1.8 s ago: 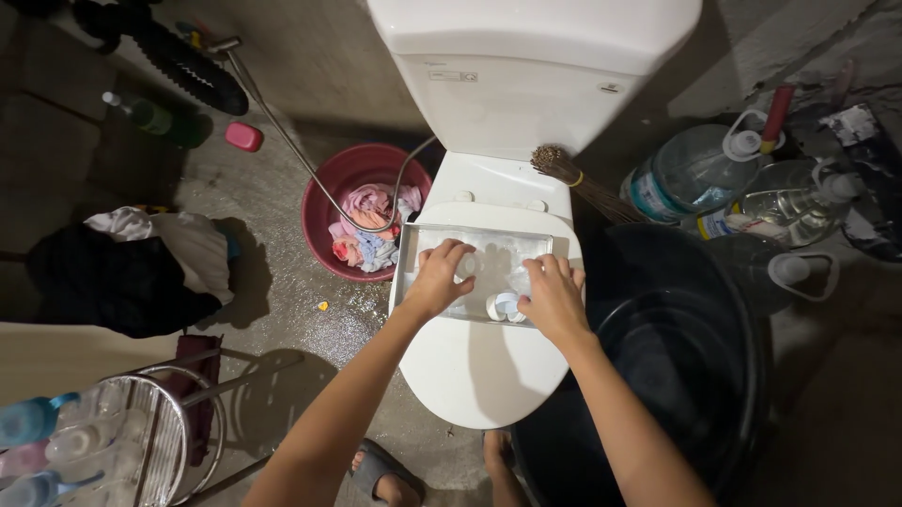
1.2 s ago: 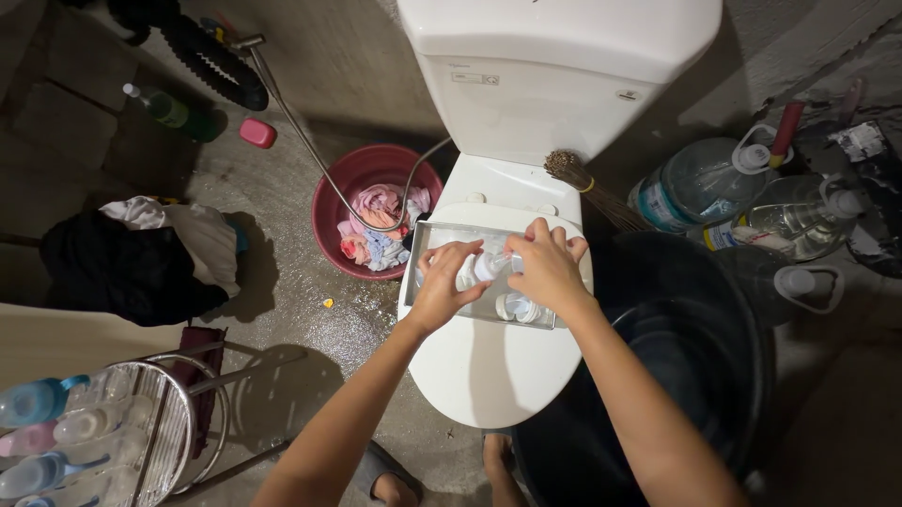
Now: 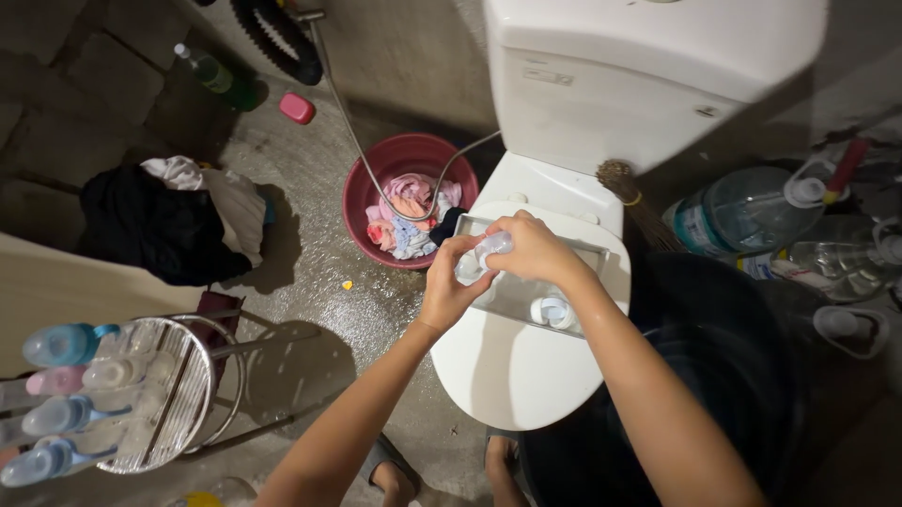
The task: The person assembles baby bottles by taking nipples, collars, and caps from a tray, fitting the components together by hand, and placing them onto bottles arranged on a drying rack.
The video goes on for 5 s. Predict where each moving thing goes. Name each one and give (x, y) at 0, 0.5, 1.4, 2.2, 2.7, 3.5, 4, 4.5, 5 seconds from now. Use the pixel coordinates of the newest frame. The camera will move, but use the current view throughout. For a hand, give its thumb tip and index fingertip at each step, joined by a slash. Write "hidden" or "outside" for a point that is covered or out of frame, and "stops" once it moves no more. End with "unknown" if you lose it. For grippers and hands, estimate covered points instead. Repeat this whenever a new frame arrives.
white collar with nipple: (469, 266) (385, 269) (153, 317) (102, 368) (73, 397) hidden hidden hidden outside
clear bottle cap: (495, 246) (381, 263) (116, 318) (48, 378) (10, 411) hidden hidden hidden outside
left hand: (494, 273)/(474, 242) (399, 308)/(347, 266) (46, 422)/outside (118, 385)/(80, 386) (117, 389)/(80, 384) (116, 393)/(85, 387) (121, 395)/(68, 375) (71, 404)/(22, 370) (185, 341)/(172, 306)
right hand: (491, 262)/(491, 233) (387, 292)/(388, 264) (147, 332)/(153, 298) (81, 390)/(49, 395) (55, 394)/(41, 391) (68, 395)/(65, 382) (85, 379)/(77, 361) (33, 386)/(15, 354) (161, 310)/(169, 300)

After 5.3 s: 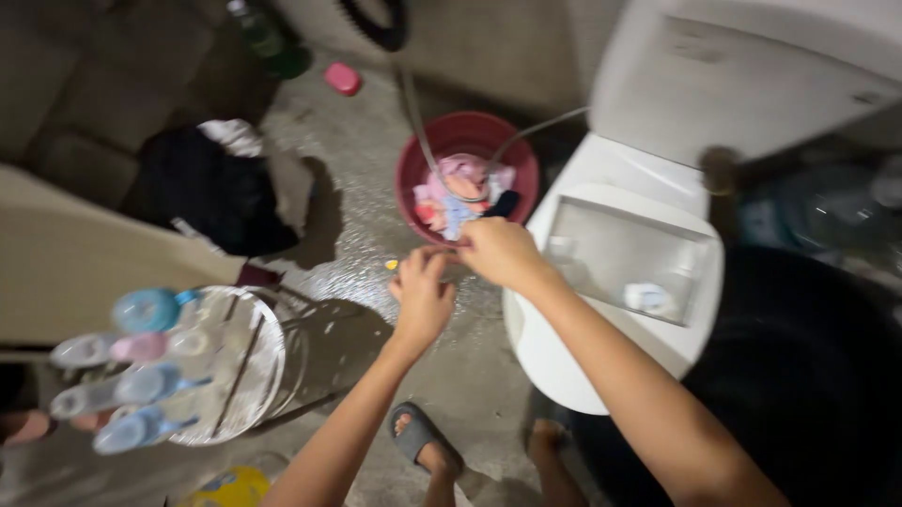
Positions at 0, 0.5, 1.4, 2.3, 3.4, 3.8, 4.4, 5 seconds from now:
bluish-white collar with nipple: (648, 299) (648, 299) (616, 234) (598, 243) (671, 273) (600, 466) outside outside
clear bottle cap: hidden hidden hidden (626, 210) (665, 199) (585, 295) (278, 474) outside
left hand: (447, 289)/(452, 259) (523, 278)/(529, 258) (517, 235)/(518, 237) (593, 252)/(557, 247) (612, 279)/(557, 216) (574, 351)/(501, 284) (330, 493)/(222, 488) outside
right hand: (467, 253)/(467, 245) (626, 290)/(627, 284) (598, 244)/(606, 231) (619, 222)/(630, 199) (661, 225)/(665, 184) (585, 337)/(570, 275) outside/(251, 418) outside/(84, 477)

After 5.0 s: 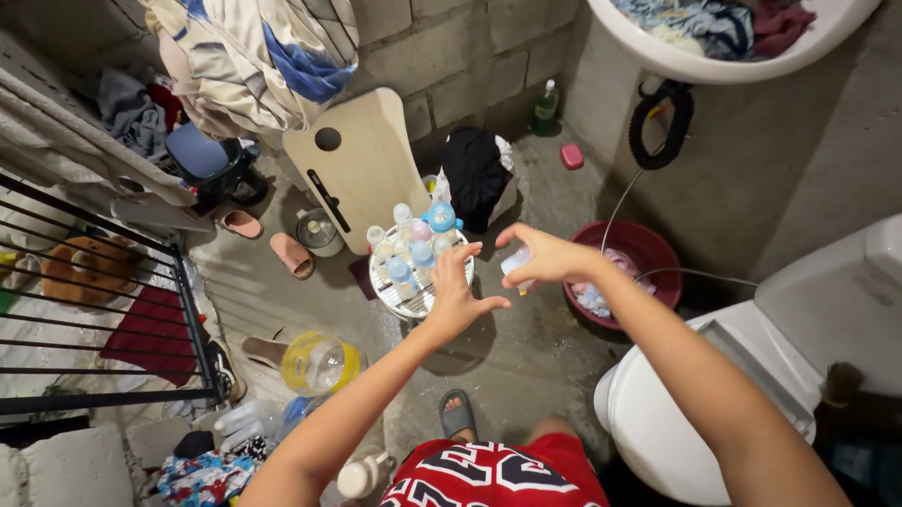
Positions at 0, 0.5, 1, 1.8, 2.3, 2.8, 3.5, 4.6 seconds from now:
bluish-white collar with nipple: (513, 268) (468, 229) (373, 217) (363, 198) (348, 172) (345, 153) (355, 166) hidden
clear bottle cap: (519, 259) (474, 222) (372, 210) (366, 191) (355, 165) (355, 145) (366, 158) hidden
clear baby bottle: (379, 241) (379, 241) (379, 241) (357, 210) (327, 177) (327, 170) (337, 178) hidden
left hand: (507, 305)/(476, 245) (424, 277)/(414, 260) (385, 257)/(364, 236) (371, 218)/(357, 198) (345, 190)/(334, 158) (343, 187)/(339, 151) (353, 195)/(351, 157) (364, 239)/(364, 230)
right hand: (511, 277)/(507, 239) (468, 239)/(472, 214) (382, 225)/(373, 203) (378, 200)/(367, 187) (346, 145)/(371, 156) (344, 132)/(370, 134) (358, 187)/(357, 153) (393, 223)/(385, 219)

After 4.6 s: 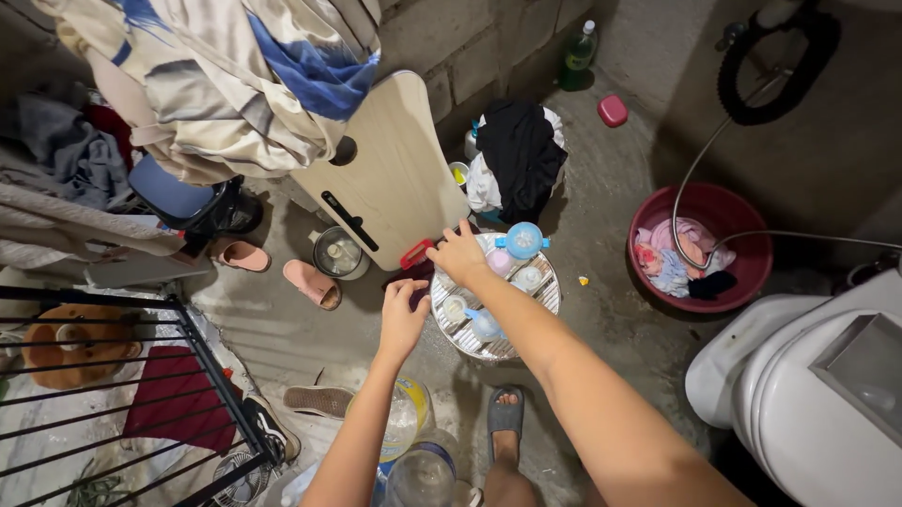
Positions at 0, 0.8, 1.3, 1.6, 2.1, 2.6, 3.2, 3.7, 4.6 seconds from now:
white collar with nipple: hidden hidden hidden (891, 415) (891, 415) outside (877, 356) (880, 340) outside
clear bottle cap: hidden hidden hidden hidden hidden hidden hidden (861, 357) outside
left hand: (428, 298)/(424, 284) (438, 294)/(434, 279) (642, 304)/(647, 279) (760, 361)/(770, 350) (788, 425)/(789, 418) (885, 417)/outside (860, 375)/(873, 342) (880, 370)/(868, 332) outside
right hand: (449, 260)/(439, 255) (446, 271)/(437, 247) (666, 316)/(667, 293) (822, 373)/(819, 365) (830, 400)/(840, 414) (897, 404)/(897, 408) (894, 377)/(892, 384) (847, 367)/(873, 370) outside

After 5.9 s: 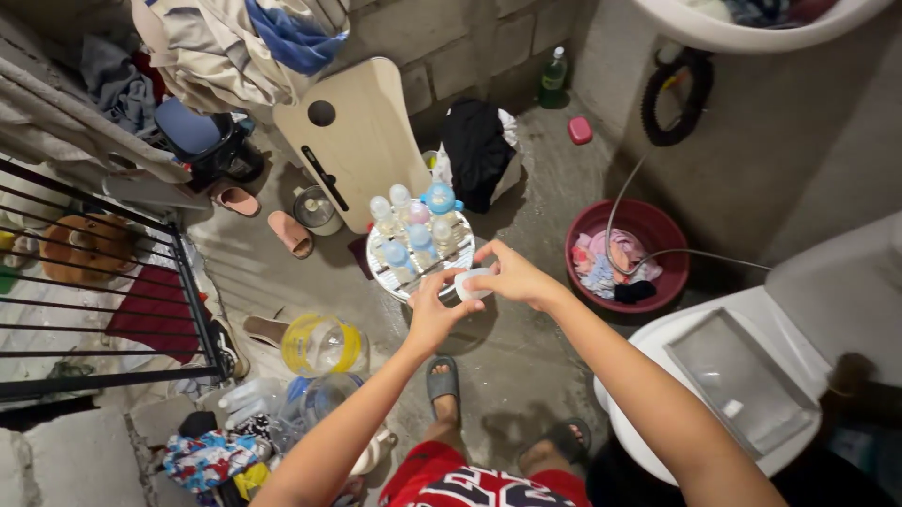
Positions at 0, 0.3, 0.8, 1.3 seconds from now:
white collar with nipple: (465, 286) (461, 243) (441, 226) (449, 219)
clear bottle cap: (476, 282) (467, 235) (449, 219) (462, 215)
left hand: (483, 309)/(463, 273) (395, 260)/(380, 235) (385, 272)/(380, 250) (382, 243)/(376, 226)
right hand: (472, 288)/(476, 252) (454, 251)/(468, 229) (436, 231)/(449, 213) (454, 222)/(458, 210)

